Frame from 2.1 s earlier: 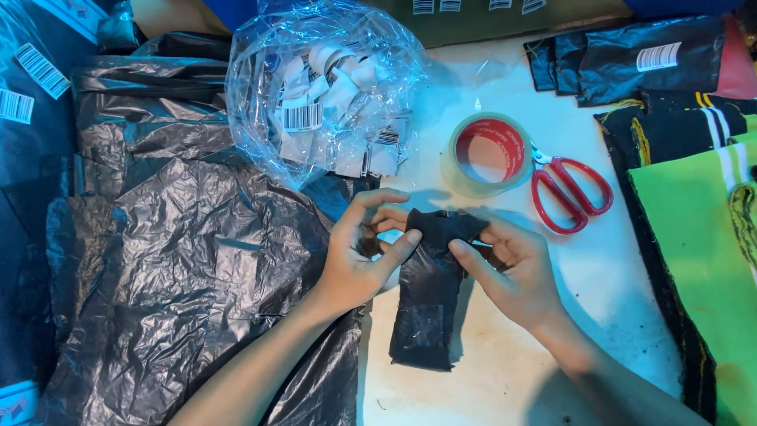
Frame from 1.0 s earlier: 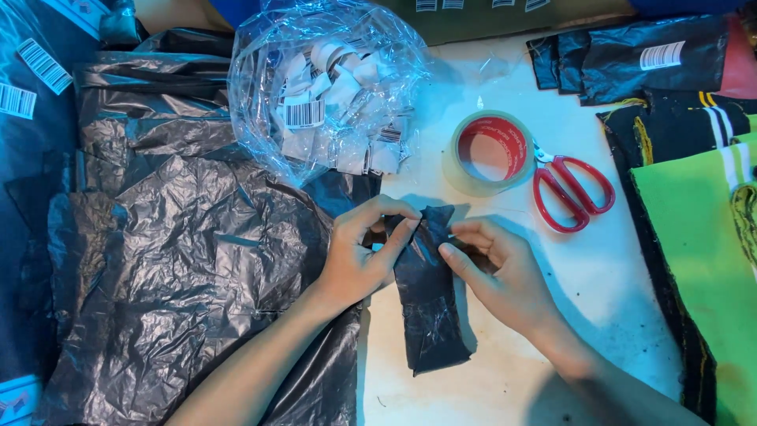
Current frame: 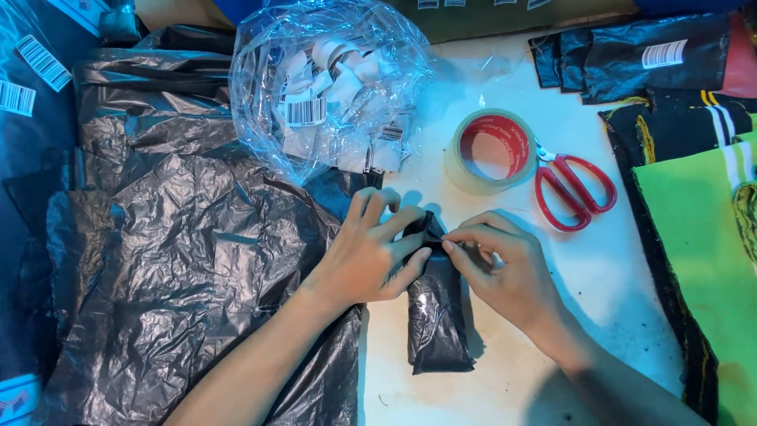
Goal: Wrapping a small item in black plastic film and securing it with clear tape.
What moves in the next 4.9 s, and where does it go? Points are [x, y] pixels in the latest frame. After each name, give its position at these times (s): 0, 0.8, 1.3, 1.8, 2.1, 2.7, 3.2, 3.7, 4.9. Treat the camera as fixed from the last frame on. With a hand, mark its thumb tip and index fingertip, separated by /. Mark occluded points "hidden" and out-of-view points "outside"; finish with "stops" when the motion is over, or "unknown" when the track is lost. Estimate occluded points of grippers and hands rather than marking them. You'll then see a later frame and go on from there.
small package wrapped in black plastic: [438, 301] [440, 298] [436, 300] [436, 302] [436, 301] [437, 300] [436, 305] [443, 319] [437, 309]
left hand: [426, 251]/[415, 243] [425, 256]/[424, 247] [411, 241]/[420, 236] [412, 251]/[420, 236] [406, 248]/[414, 246] [405, 236]/[414, 210] [419, 244]/[419, 220] [438, 260]/[426, 228] [424, 235]/[430, 222]
right hand: [448, 245]/[443, 238] [454, 238]/[451, 231] [449, 250]/[436, 246] [450, 259]/[438, 256] [450, 262]/[442, 264] [449, 261]/[442, 262] [450, 256]/[436, 258] [453, 279]/[456, 275] [449, 264]/[455, 247]

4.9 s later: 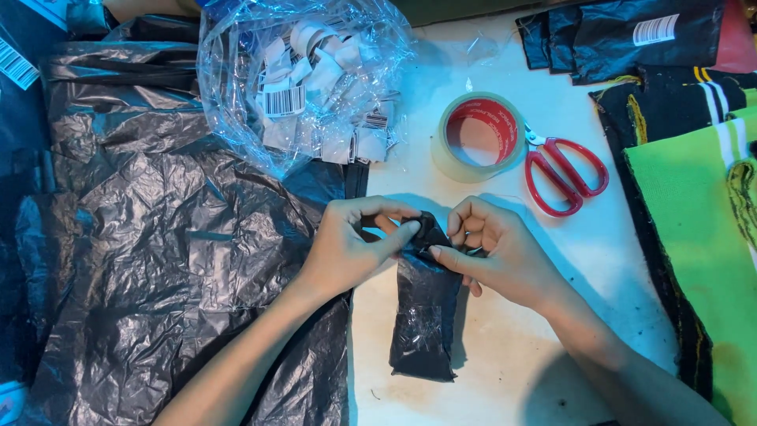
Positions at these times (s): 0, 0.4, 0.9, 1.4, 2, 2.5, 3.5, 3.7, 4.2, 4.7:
left hand: [410, 227]/[416, 213] [420, 239]/[409, 209] [406, 219]/[400, 209] [430, 250]/[443, 231] [425, 247]/[432, 232] [419, 250]/[431, 251] [408, 237]/[409, 222] [404, 234]/[423, 232] [415, 239]/[413, 220] [417, 242]/[412, 212]
right hand: [437, 256]/[443, 238] [435, 260]/[445, 241] [445, 249]/[440, 228] [453, 237]/[444, 232] [444, 243]/[437, 221] [445, 259]/[434, 228] [449, 233]/[438, 233] [443, 249]/[437, 244] [436, 259]/[435, 256] [442, 257]/[439, 241]

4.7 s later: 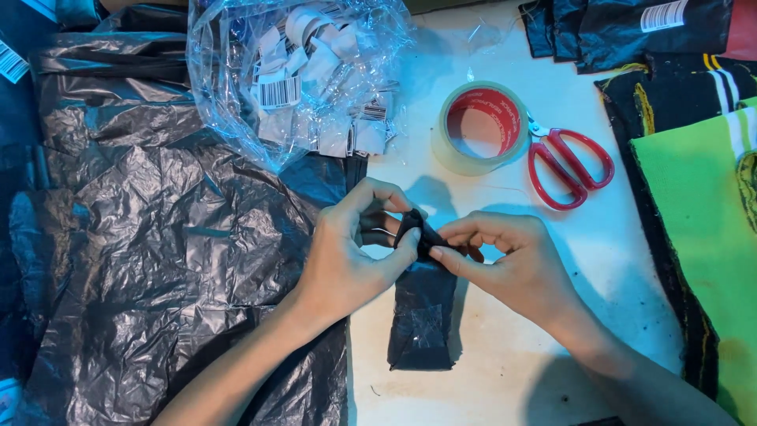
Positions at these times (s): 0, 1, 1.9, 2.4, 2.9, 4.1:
small package wrapped in black plastic: [422, 296] [427, 298] [426, 303] [432, 283] [434, 283] [424, 271]
left hand: [415, 237]/[410, 206] [414, 235]/[402, 210] [430, 251]/[427, 216] [433, 252]/[424, 213] [433, 248]/[428, 233] [393, 215]/[392, 203]
right hand: [441, 252]/[438, 235] [442, 250]/[441, 241] [443, 244]/[451, 220] [456, 226]/[461, 213] [448, 238]/[450, 223] [467, 206]/[456, 192]

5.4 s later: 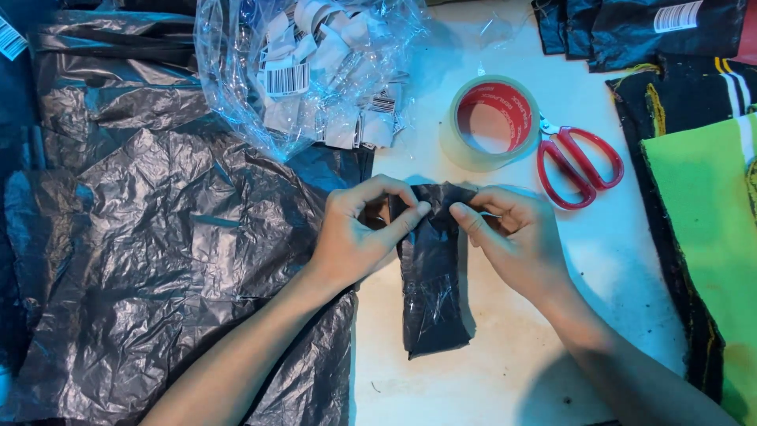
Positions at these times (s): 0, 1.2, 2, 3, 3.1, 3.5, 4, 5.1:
small package wrapped in black plastic: [432, 275] [434, 287] [431, 292] [432, 291] [432, 291] [435, 275] [440, 271] [431, 275]
left hand: [418, 208]/[413, 200] [415, 225]/[423, 237] [420, 217]/[428, 208] [419, 225]/[419, 207] [416, 222]/[418, 203] [415, 210]/[401, 174] [415, 199]/[398, 172] [442, 243]/[436, 219]
right hand: [460, 209]/[458, 212] [463, 225]/[442, 229] [445, 229]/[447, 211] [471, 209]/[458, 190] [463, 236]/[451, 185] [459, 208]/[461, 177] [453, 224]/[459, 178] [452, 217]/[464, 195]

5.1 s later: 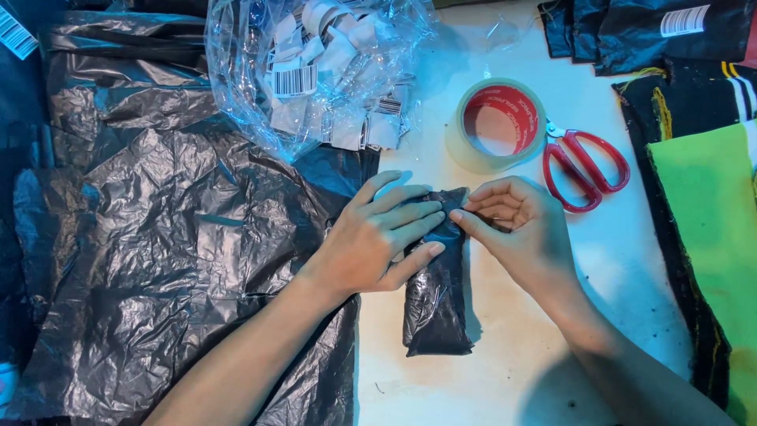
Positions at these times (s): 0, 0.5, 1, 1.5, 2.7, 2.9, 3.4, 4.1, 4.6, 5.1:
small package wrapped in black plastic: [436, 277] [434, 280] [436, 278] [430, 285] [432, 284] [431, 286] [422, 300] [417, 301] [418, 297] [420, 289]
left hand: [447, 245]/[441, 221] [433, 232]/[427, 213] [432, 225]/[427, 210] [430, 230]/[428, 201] [429, 235]/[415, 218] [429, 237]/[418, 216] [443, 251]/[432, 219] [441, 248]/[424, 190] [433, 227]/[419, 205] [430, 221]/[421, 200]
right hand: [458, 219]/[469, 197] [456, 219]/[462, 198] [456, 217]/[467, 188] [448, 226]/[442, 206] [464, 219]/[452, 193] [452, 227]/[450, 196] [452, 246]/[445, 214] [450, 249]/[444, 223] [450, 248]/[451, 240] [451, 235]/[449, 227]

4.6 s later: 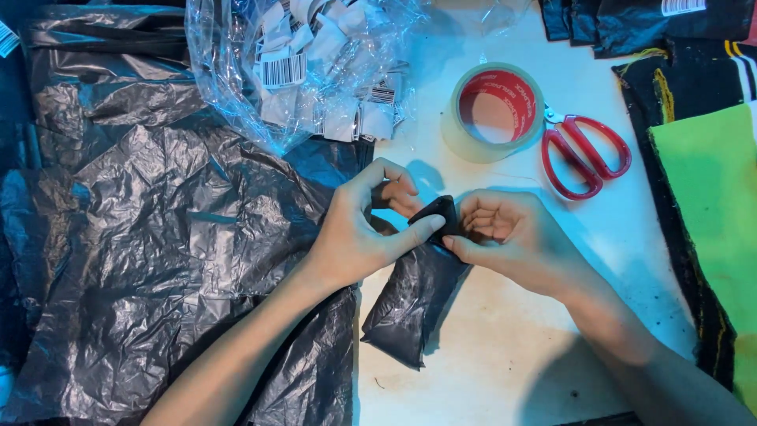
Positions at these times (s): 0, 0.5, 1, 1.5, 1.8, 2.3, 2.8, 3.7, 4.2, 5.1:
small package wrapped in black plastic: [415, 291] [417, 283] [419, 292] [415, 292] [431, 271] [434, 250] [425, 238] [454, 224] [442, 239] [443, 204]
left hand: [429, 219]/[413, 197] [425, 213]/[415, 191] [450, 239]/[452, 215] [450, 245]/[451, 218] [458, 244]/[433, 188] [457, 241]/[456, 199] [442, 222]/[431, 181] [436, 220]/[429, 181] [436, 214]/[436, 205] [416, 192]/[400, 221]
right hand: [447, 241]/[448, 232] [448, 227]/[445, 218] [445, 240]/[449, 212] [455, 226]/[441, 217] [465, 221]/[456, 200] [476, 226]/[472, 216] [428, 275]/[439, 216] [469, 233]/[449, 192] [449, 217]/[437, 211] [459, 204]/[466, 169]

